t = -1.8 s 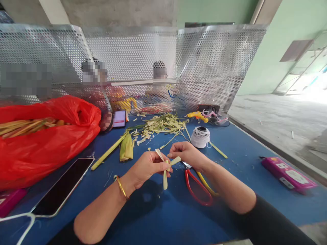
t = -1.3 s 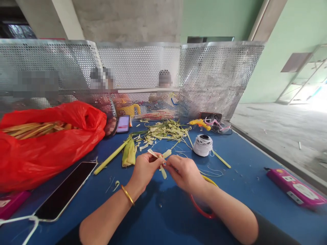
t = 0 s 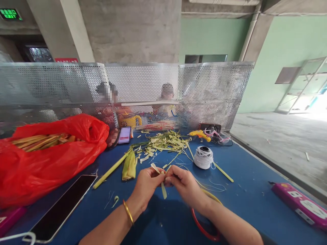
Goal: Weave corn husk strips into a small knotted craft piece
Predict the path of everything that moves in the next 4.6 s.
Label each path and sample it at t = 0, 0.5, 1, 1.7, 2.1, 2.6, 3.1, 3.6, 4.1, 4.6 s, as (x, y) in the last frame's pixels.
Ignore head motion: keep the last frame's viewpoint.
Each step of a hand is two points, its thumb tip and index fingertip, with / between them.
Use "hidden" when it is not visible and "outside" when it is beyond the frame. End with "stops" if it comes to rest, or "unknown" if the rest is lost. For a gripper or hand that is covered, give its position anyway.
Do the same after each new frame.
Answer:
knotted pale green corn husk craft piece: (162, 177) (169, 191) (160, 172) (168, 189) (162, 176) (161, 175) (162, 176) (167, 191) (160, 201) (159, 200)
left hand: (170, 174)/(167, 175) (175, 194)/(172, 190) (165, 170)/(162, 169) (170, 194)/(171, 194) (167, 174)/(167, 171) (166, 173)/(165, 172) (165, 181)/(166, 176) (158, 195)/(163, 195) (154, 194)/(159, 194) (160, 189)/(158, 193)
right hand: (167, 177)/(168, 184) (170, 172)/(174, 176) (167, 177)/(167, 184) (169, 175)/(172, 183) (166, 177)/(169, 181) (167, 179)/(163, 185) (170, 171)/(173, 178) (165, 184)/(166, 187) (166, 193)/(167, 198) (165, 193)/(167, 199)

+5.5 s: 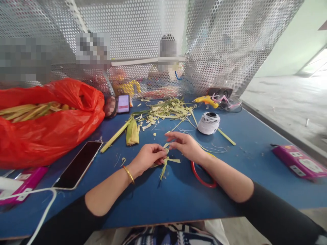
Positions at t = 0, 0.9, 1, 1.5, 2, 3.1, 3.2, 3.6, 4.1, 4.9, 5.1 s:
left hand: (172, 153)/(166, 155) (170, 154)/(163, 152) (170, 155)/(163, 152) (161, 150)/(163, 152) (163, 147)/(165, 152) (164, 148)/(163, 153) (164, 148)/(163, 153) (158, 155)/(157, 157) (161, 151)/(157, 152) (167, 152)/(159, 152) (164, 146)/(159, 147)
right hand: (169, 146)/(163, 140) (167, 153)/(166, 154) (168, 148)/(164, 147) (169, 151)/(163, 150) (167, 151)/(163, 151) (167, 150)/(168, 152) (168, 149)/(169, 152) (179, 150)/(176, 153) (164, 150)/(169, 152) stops

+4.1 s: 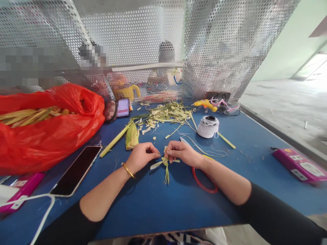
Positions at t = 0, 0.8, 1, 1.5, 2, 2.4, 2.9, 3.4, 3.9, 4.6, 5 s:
knotted pale green corn husk craft piece: (166, 161) (165, 164) (163, 159) (170, 144) (160, 136) (161, 140) (162, 143) (163, 145) (154, 141) (144, 135) (138, 130)
scissors with red and yellow handles: (201, 174) (201, 174) (201, 174) (201, 174) (201, 174) (201, 174) (201, 174) (201, 174) (201, 174) (203, 158) (171, 151)
left hand: (161, 155)/(157, 156) (167, 156)/(159, 156) (163, 151)/(159, 152) (160, 130)/(158, 129) (164, 135)/(164, 139) (163, 139)/(163, 145) (165, 142)/(165, 149) (166, 143)/(166, 149) (159, 139)/(158, 145) (147, 129)/(148, 133) (141, 125)/(140, 131)
right hand: (164, 154)/(169, 156) (166, 156)/(168, 159) (165, 155)/(169, 157) (175, 135)/(175, 138) (171, 129)/(171, 130) (168, 139)/(168, 125) (163, 145)/(162, 141) (163, 146)/(161, 143) (176, 133)/(175, 133) (204, 165)/(198, 148) (167, 152)/(165, 152)

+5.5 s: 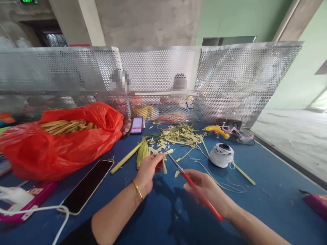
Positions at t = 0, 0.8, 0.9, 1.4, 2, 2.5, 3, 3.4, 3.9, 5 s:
knotted pale green corn husk craft piece: (162, 157) (165, 159) (165, 158) (166, 159) (165, 158) (167, 159) (169, 165) (170, 167) (170, 163) (160, 150)
scissors with red and yellow handles: (192, 185) (191, 185) (192, 185) (191, 187) (193, 181) (200, 174) (205, 184) (204, 184) (204, 177) (196, 185)
left hand: (166, 154)/(164, 159) (168, 156)/(167, 161) (168, 156)/(167, 160) (168, 157)/(167, 162) (169, 154)/(168, 159) (171, 155)/(166, 158) (172, 161)/(170, 167) (173, 164)/(173, 168) (173, 158)/(172, 161) (159, 148)/(159, 149)
right hand: (180, 185)/(181, 184) (178, 187)/(180, 186) (178, 189)/(179, 184) (176, 186)/(179, 186) (180, 177)/(180, 178) (189, 175)/(183, 168) (191, 186)/(185, 181) (191, 188)/(186, 187) (192, 181)/(186, 176) (184, 191)/(184, 182)

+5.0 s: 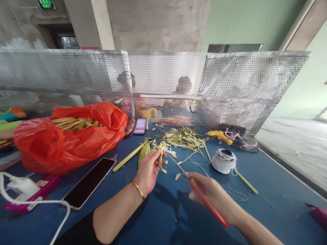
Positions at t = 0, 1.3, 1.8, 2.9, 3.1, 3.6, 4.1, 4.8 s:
knotted pale green corn husk craft piece: (162, 151) (165, 154) (166, 154) (169, 158) (172, 160) (179, 166) (180, 169) (176, 161)
scissors with red and yellow handles: (197, 188) (198, 188) (199, 190) (188, 187) (193, 198) stops
left hand: (162, 150)/(161, 150) (166, 153)/(165, 154) (166, 154)/(165, 154) (172, 159)/(168, 155) (168, 161)/(171, 158) (171, 162)/(173, 163) (182, 172)/(182, 171) (178, 166)/(176, 165)
right hand: (185, 194)/(184, 184) (184, 192)/(186, 185) (185, 189)/(187, 189) (193, 190)/(189, 183) (181, 167)/(179, 169) (179, 164)/(180, 167) (179, 168)/(179, 170) (180, 162)/(180, 169)

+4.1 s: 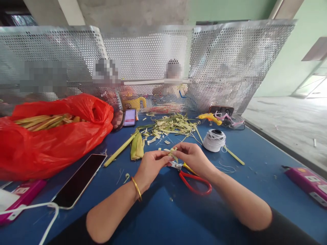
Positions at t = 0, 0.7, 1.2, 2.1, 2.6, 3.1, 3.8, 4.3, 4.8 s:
knotted pale green corn husk craft piece: (172, 154) (168, 147) (169, 150) (164, 152) (166, 153) (162, 152) (162, 152) (162, 149) (160, 150)
left hand: (175, 156)/(175, 155) (170, 151)/(168, 150) (169, 148)/(171, 153) (172, 153)/(165, 160) (169, 148)/(166, 158) (171, 154)/(165, 161) (170, 151)/(165, 158) (169, 149)/(166, 155) (171, 153)/(167, 153)
right hand: (171, 153)/(171, 155) (171, 146)/(173, 153) (172, 151)/(175, 156) (168, 162)/(171, 168) (169, 160)/(174, 166) (169, 159)/(173, 167) (167, 163)/(170, 168) (165, 160)/(170, 168) (170, 160)/(173, 166)

